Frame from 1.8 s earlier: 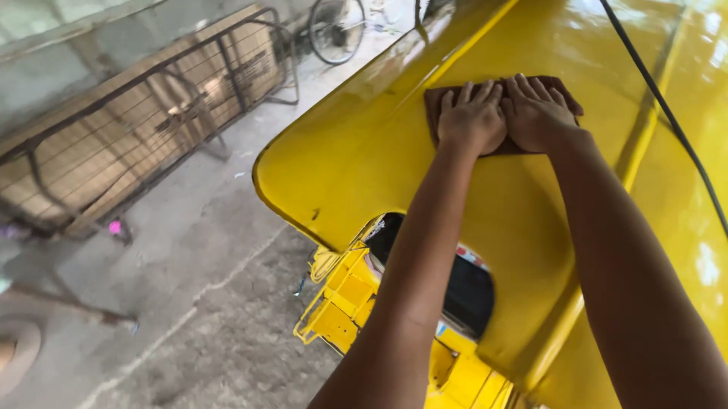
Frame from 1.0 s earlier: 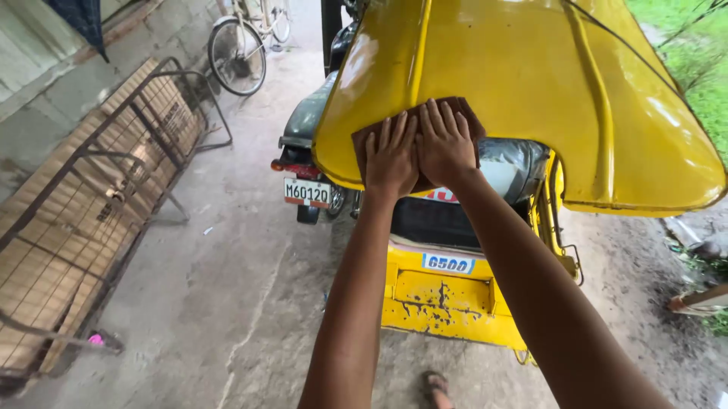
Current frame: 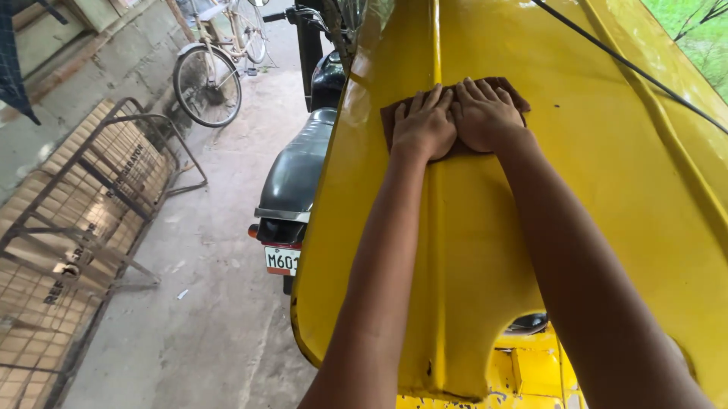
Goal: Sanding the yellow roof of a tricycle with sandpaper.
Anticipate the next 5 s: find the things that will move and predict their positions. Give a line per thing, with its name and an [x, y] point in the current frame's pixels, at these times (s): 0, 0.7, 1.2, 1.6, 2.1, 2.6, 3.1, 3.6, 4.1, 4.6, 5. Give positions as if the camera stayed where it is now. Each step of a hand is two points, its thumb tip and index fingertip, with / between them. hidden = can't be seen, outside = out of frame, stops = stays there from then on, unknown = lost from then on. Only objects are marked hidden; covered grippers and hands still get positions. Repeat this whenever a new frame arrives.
brown folded sanding sheet: [455, 118] [455, 211] [445, 253] [436, 136] [428, 88] [443, 127] [443, 152] [427, 84] [379, 26] [390, 17] [449, 68]
left hand: [449, 111]/[447, 88] [448, 206]/[455, 172] [442, 247]/[452, 209] [428, 130]/[435, 102] [422, 79]/[427, 59] [439, 121]/[452, 99] [441, 150]/[460, 126] [423, 74]/[440, 55] [373, 18]/[379, 0] [381, 8]/outside [442, 60]/[460, 42]
right hand: [456, 108]/[460, 83] [456, 200]/[474, 167] [451, 242]/[465, 210] [433, 121]/[446, 98] [426, 74]/[439, 57] [440, 113]/[462, 95] [443, 142]/[470, 123] [428, 71]/[449, 56] [376, 11]/outside [393, 6]/outside [454, 56]/[474, 45]

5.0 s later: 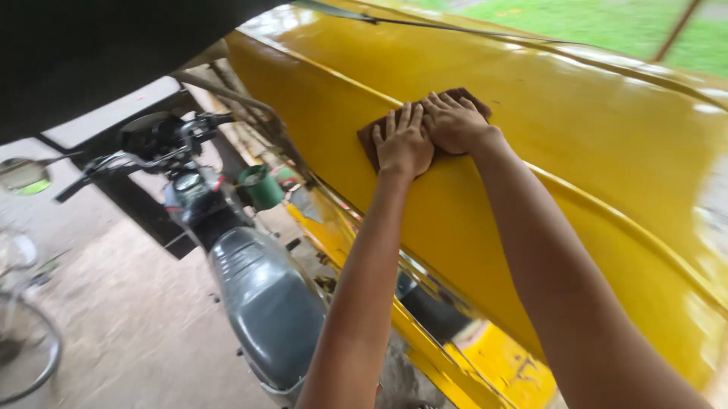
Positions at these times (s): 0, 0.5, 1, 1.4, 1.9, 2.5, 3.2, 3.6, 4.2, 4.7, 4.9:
brown folded sanding sheet: [424, 131] [592, 224] [638, 189] [619, 132] [617, 135] [716, 182] [651, 144] [656, 134] outside outside outside
left hand: [423, 128]/[417, 104] [602, 227]/[603, 192] [654, 186]/[654, 160] [631, 128]/[622, 106] [631, 135]/[615, 112] outside/[718, 148] [688, 135]/[659, 113] [685, 126]/[655, 107] outside outside outside
right hand: [425, 119]/[423, 100] [608, 211]/[607, 184] [653, 180]/[655, 154] [631, 120]/[621, 103] [625, 126]/[610, 105] outside/[724, 140] [657, 135]/[636, 117] [659, 125]/[633, 110] outside outside outside

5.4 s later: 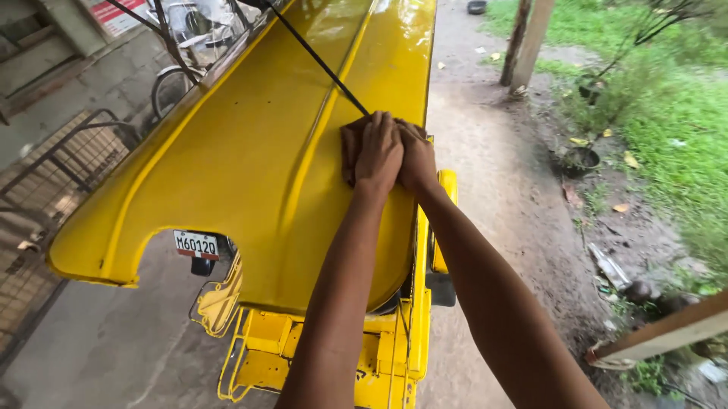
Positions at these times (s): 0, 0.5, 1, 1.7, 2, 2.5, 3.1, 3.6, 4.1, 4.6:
brown folded sanding sheet: [386, 151] [380, 106] [367, 75] [357, 32] [358, 35] [389, 58] [384, 43] [365, 12] [375, 19] [409, 37]
left hand: [394, 140]/[389, 120] [386, 100]/[379, 81] [371, 65]/[362, 52] [358, 25]/[345, 19] [360, 28]/[346, 22] [395, 49]/[378, 41] [388, 36]/[374, 27] [369, 2]/outside [379, 12]/[365, 7] [412, 33]/[401, 22]
right hand: [394, 141]/[393, 120] [389, 99]/[388, 80] [373, 67]/[370, 54] [358, 22]/[350, 17] [359, 27]/[350, 20] [390, 51]/[380, 39] [387, 34]/[378, 24] [366, 6]/[356, 3] [376, 14]/[367, 5] [411, 30]/[405, 18]

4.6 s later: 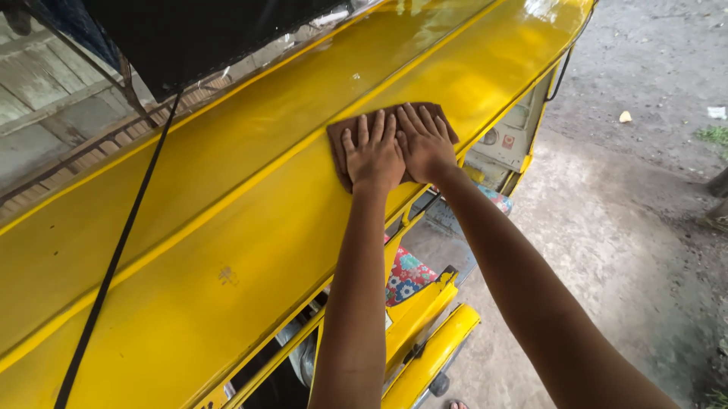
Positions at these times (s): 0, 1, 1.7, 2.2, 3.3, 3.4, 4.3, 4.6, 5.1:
brown folded sanding sheet: [392, 144] [410, 40] [454, 82] [474, 72] [492, 7] [498, 15] [519, 25] outside outside
left hand: [396, 141]/[391, 115] [413, 33]/[403, 21] [462, 79]/[455, 57] [481, 67]/[476, 45] outside [504, 8]/outside [529, 16]/[522, 2] outside outside
right hand: [398, 136]/[401, 109] [412, 29]/[408, 16] [463, 76]/[463, 50] [481, 64]/[483, 39] [495, 2]/outside [503, 7]/outside [521, 17]/outside outside outside

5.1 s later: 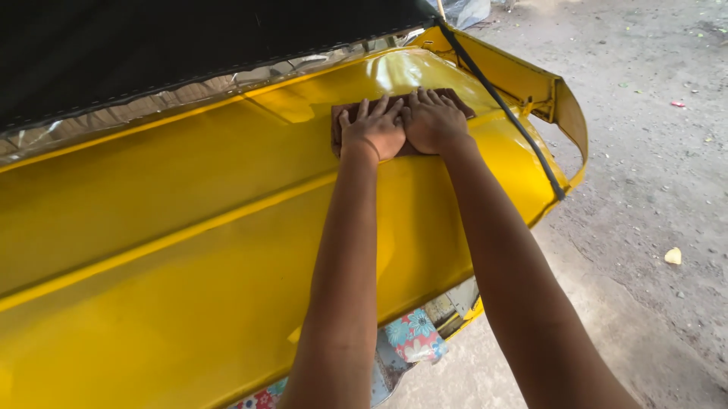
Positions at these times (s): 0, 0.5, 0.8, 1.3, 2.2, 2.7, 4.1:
brown folded sanding sheet: [402, 123] [407, 184] [398, 227] [425, 166] [407, 147] [352, 252] [257, 224]
left hand: [399, 120]/[400, 99] [407, 185]/[411, 155] [399, 233]/[409, 198] [428, 165]/[431, 138] [409, 148]/[401, 124] [350, 256]/[343, 220] [249, 231]/[237, 201]
right hand: [404, 109]/[414, 92] [416, 171]/[432, 143] [412, 217]/[431, 185] [433, 156]/[449, 126] [410, 137]/[406, 112] [354, 243]/[353, 202] [248, 216]/[247, 181]

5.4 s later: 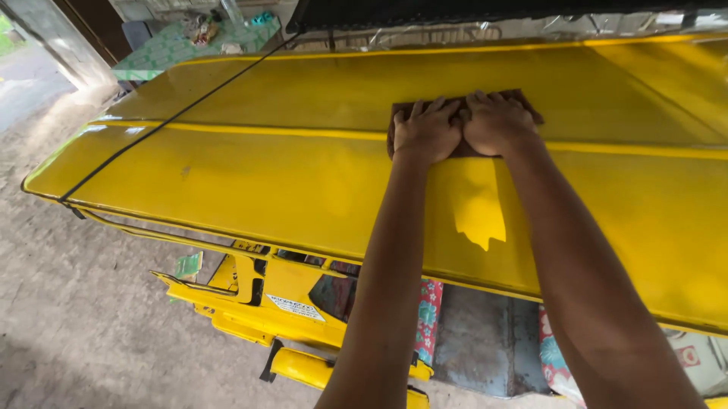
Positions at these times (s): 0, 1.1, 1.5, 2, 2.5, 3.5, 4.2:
brown folded sanding sheet: [464, 125] [331, 166] [307, 122] [308, 108] [248, 155] [233, 104] [230, 109]
left hand: [457, 121]/[457, 100] [321, 167]/[328, 140] [296, 115]/[303, 98] [296, 103]/[304, 88] [235, 155]/[247, 132] [218, 98]/[231, 82] [214, 107]/[227, 90]
right hand: [465, 110]/[473, 90] [330, 158]/[347, 130] [301, 107]/[319, 91] [299, 95]/[318, 82] [245, 149]/[266, 126] [226, 90]/[249, 79] [221, 101]/[243, 87]

